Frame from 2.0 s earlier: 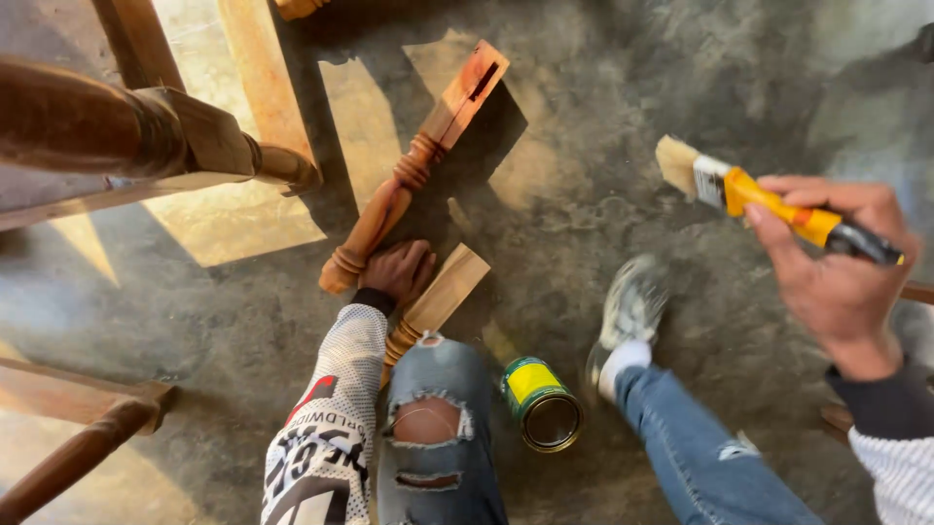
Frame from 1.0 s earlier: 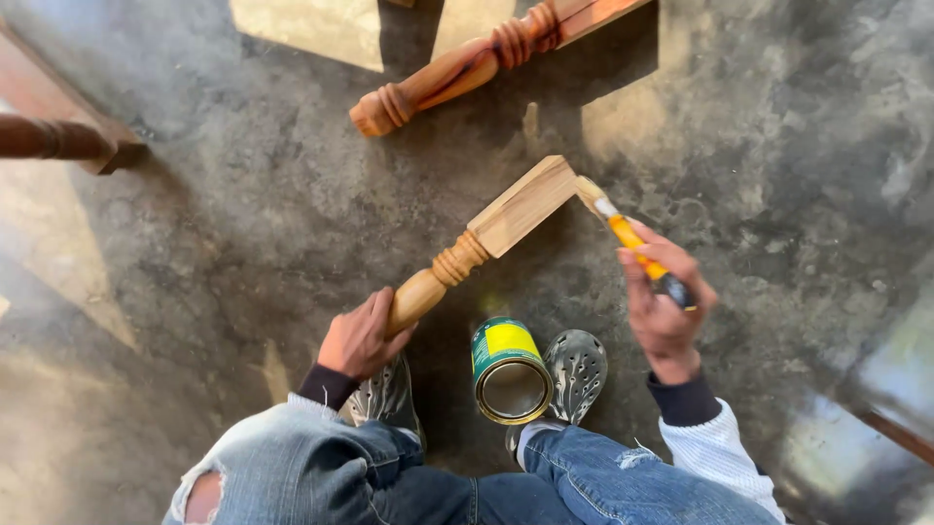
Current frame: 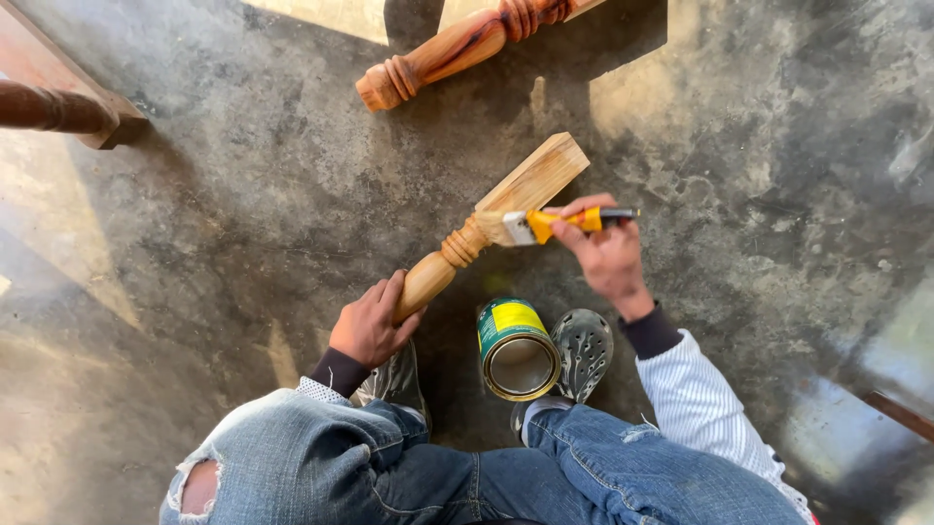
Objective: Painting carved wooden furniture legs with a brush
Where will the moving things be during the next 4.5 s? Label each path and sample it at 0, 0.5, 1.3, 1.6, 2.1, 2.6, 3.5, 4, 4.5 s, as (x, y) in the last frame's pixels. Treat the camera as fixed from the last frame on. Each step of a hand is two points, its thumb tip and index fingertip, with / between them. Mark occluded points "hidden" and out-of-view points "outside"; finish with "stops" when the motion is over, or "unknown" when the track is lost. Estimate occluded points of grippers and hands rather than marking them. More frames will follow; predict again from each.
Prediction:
yellow-handled paintbrush: (552, 223) (653, 156) (576, 239) (589, 216) (521, 259) (507, 259) (502, 245) (564, 266) (540, 276)
left hand: (415, 320)/(402, 273) (415, 317)/(400, 272) (416, 314)/(402, 271) (417, 314)/(402, 270) (421, 313)/(405, 266) (414, 314)/(396, 269) (410, 319)/(398, 280) (419, 329)/(408, 292) (419, 324)/(421, 312)
right hand: (551, 219)/(563, 213) (638, 155)/(657, 160) (577, 231)/(593, 233) (580, 216)/(597, 218) (518, 266)/(526, 268) (508, 270)/(511, 271) (496, 251)/(502, 253) (558, 271)/(571, 274) (538, 284)/(546, 285)

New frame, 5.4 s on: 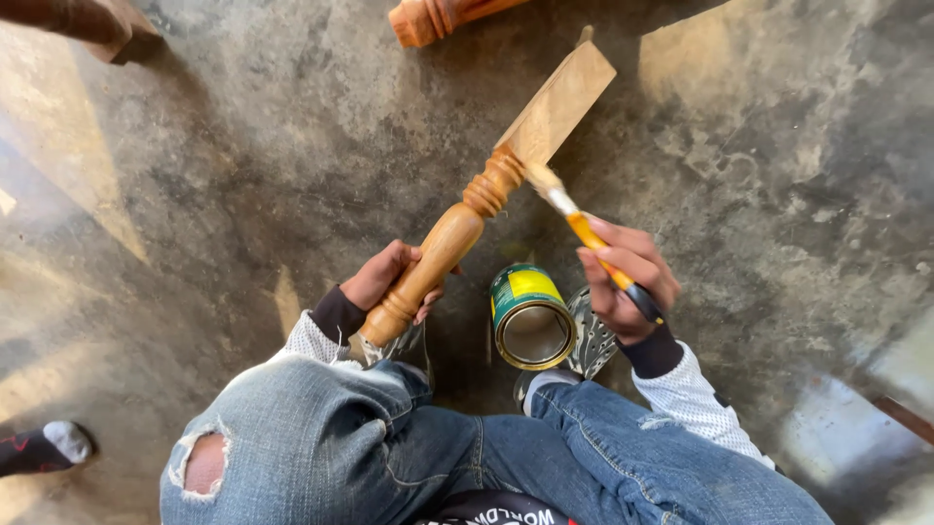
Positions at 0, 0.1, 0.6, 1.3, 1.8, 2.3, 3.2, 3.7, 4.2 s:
yellow-handled paintbrush: (587, 233) (567, 209) (665, 251) (664, 179) (567, 226) (575, 226) (733, 113) (722, 123) (750, 136)
left hand: (415, 247)/(441, 278) (417, 245)/(440, 276) (434, 275)/(428, 233) (425, 272)/(420, 221) stops
right hand: (584, 246)/(600, 249) (565, 229)/(580, 231) (659, 256)/(683, 259) (658, 176)/(683, 180) (561, 231)/(577, 231) (574, 226)/(586, 228) (705, 109)/(717, 118) (700, 122)/(713, 126) (730, 131)/(748, 138)

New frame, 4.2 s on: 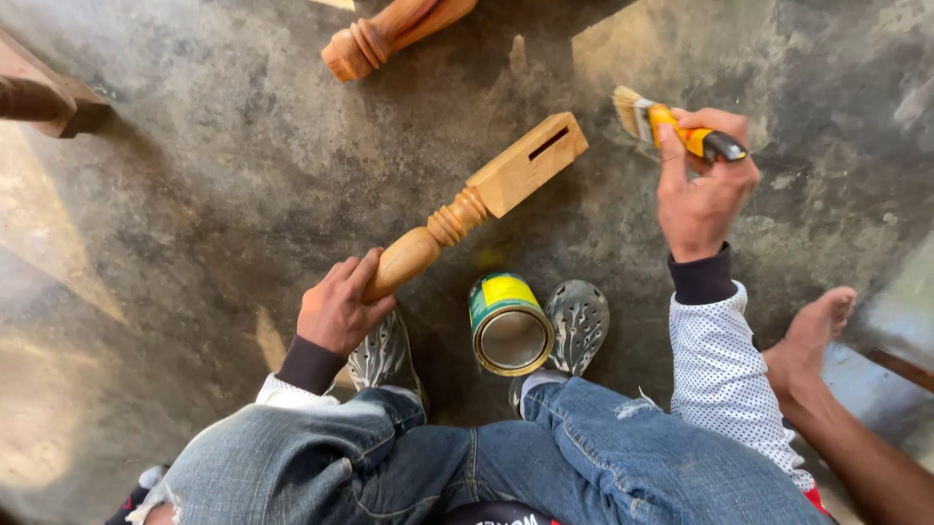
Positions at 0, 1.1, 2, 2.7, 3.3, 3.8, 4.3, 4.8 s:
pale carved wooden leg: (451, 222) (452, 225) (459, 234) (460, 245) (461, 247) (459, 249) (460, 253) (466, 255)
yellow-handled paintbrush: (673, 128) (569, 214) (614, 156) (586, 228) (620, 207) (658, 161) (692, 156) (591, 224)
left hand: (394, 303)/(379, 253) (393, 306)/(379, 255) (405, 306)/(380, 280) (399, 314)/(381, 278) (400, 318)/(381, 282) (413, 310)/(390, 285) (414, 309)/(393, 278) (406, 318)/(393, 283)
right hand: (654, 126)/(672, 130) (566, 203)/(589, 207) (599, 156)/(619, 156) (583, 219)/(602, 218) (604, 203)/(624, 209) (646, 157)/(663, 165) (676, 150)/(701, 157) (581, 231)/(580, 232)

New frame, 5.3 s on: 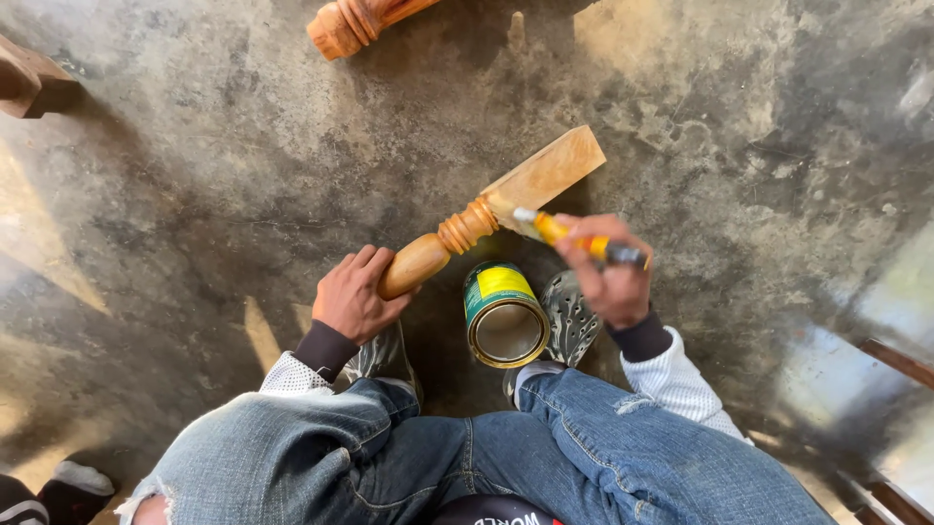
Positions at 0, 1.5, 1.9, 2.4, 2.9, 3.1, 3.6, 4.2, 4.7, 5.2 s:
yellow-handled paintbrush: (563, 235) (570, 199) (542, 219) (647, 152) (653, 117) (505, 237) (591, 204) (567, 223) (682, 172) (634, 180)
left hand: (409, 297)/(391, 264) (404, 289)/(390, 249) (403, 287)/(389, 248) (400, 290)/(388, 250) (400, 289)/(388, 247) (399, 288)/(387, 245) (400, 287)/(388, 245) (401, 288)/(388, 247) (401, 285)/(387, 248) (412, 269)/(389, 261)
right hand: (561, 237)/(570, 235) (552, 198)/(567, 209) (538, 210)/(548, 218) (624, 153)/(633, 162) (636, 122)/(637, 130) (514, 240)/(509, 239) (590, 202)/(595, 214) (565, 225)/(573, 235) (667, 171)/(682, 179) (617, 178)/(633, 186)

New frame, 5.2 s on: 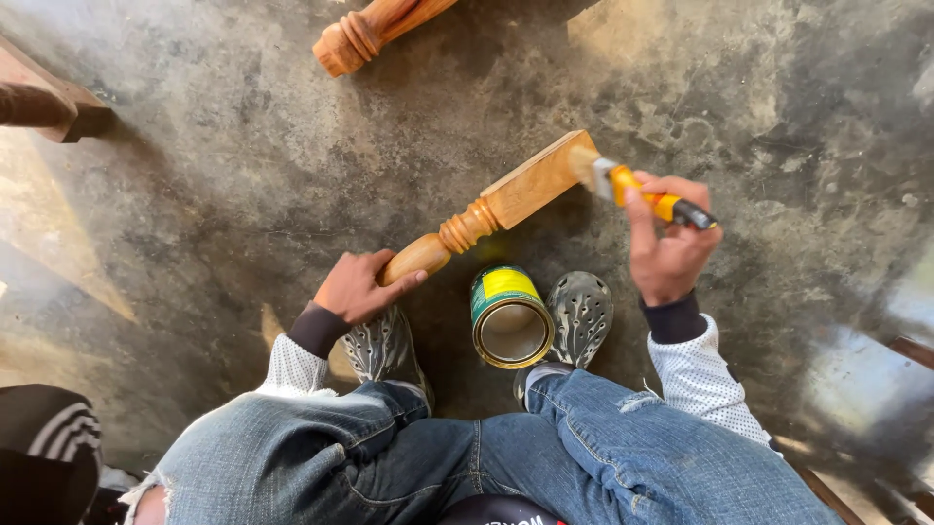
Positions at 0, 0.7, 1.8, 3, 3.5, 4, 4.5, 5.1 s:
pale carved wooden leg: (464, 229) (471, 210) (464, 218) (455, 210) (450, 205) (442, 209) (450, 237) (461, 254)
yellow-handled paintbrush: (636, 188) (520, 226) (533, 249) (516, 219) (552, 216) (547, 240) (655, 204) (572, 213)
left hand: (420, 280)/(399, 273) (432, 282)/(406, 250) (428, 295)/(404, 261) (423, 278)/(426, 286) (433, 289)/(420, 276) (418, 302)/(416, 294) (412, 320)/(411, 322) (423, 331)/(422, 330)
right hand: (620, 187)/(636, 194) (510, 228)/(519, 235) (532, 257)/(534, 259) (513, 229)/(522, 232) (547, 226)/(558, 232) (544, 252)/(553, 257) (685, 195)/(690, 199) (566, 230)/(565, 230)

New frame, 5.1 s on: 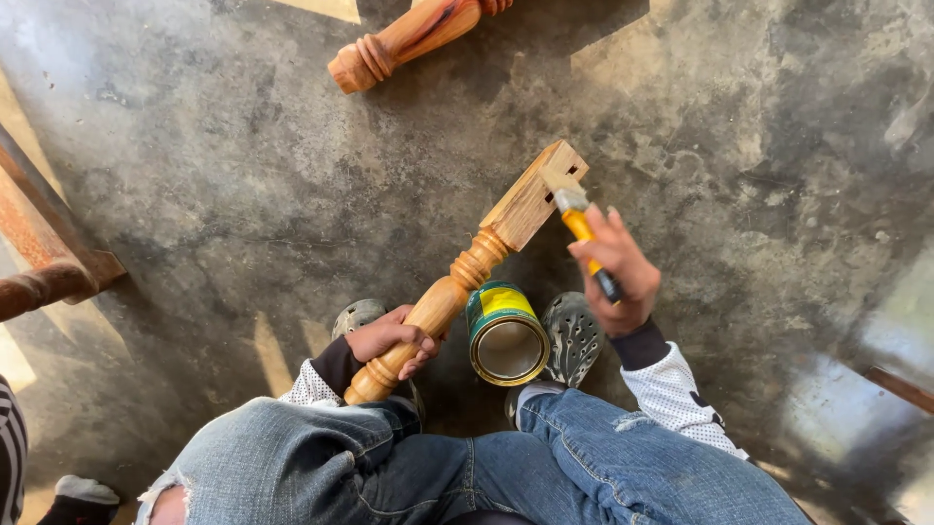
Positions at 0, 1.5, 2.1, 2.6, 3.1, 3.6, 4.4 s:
yellow-handled paintbrush: (581, 230) (540, 236) (553, 218) (569, 205) (534, 226) (603, 174) (668, 168)
right hand: (574, 247)/(573, 247) (538, 246)/(539, 247) (548, 214)/(563, 212) (557, 203)/(574, 203) (534, 224)/(542, 229) (601, 178)/(611, 185) (659, 165)/(679, 168)

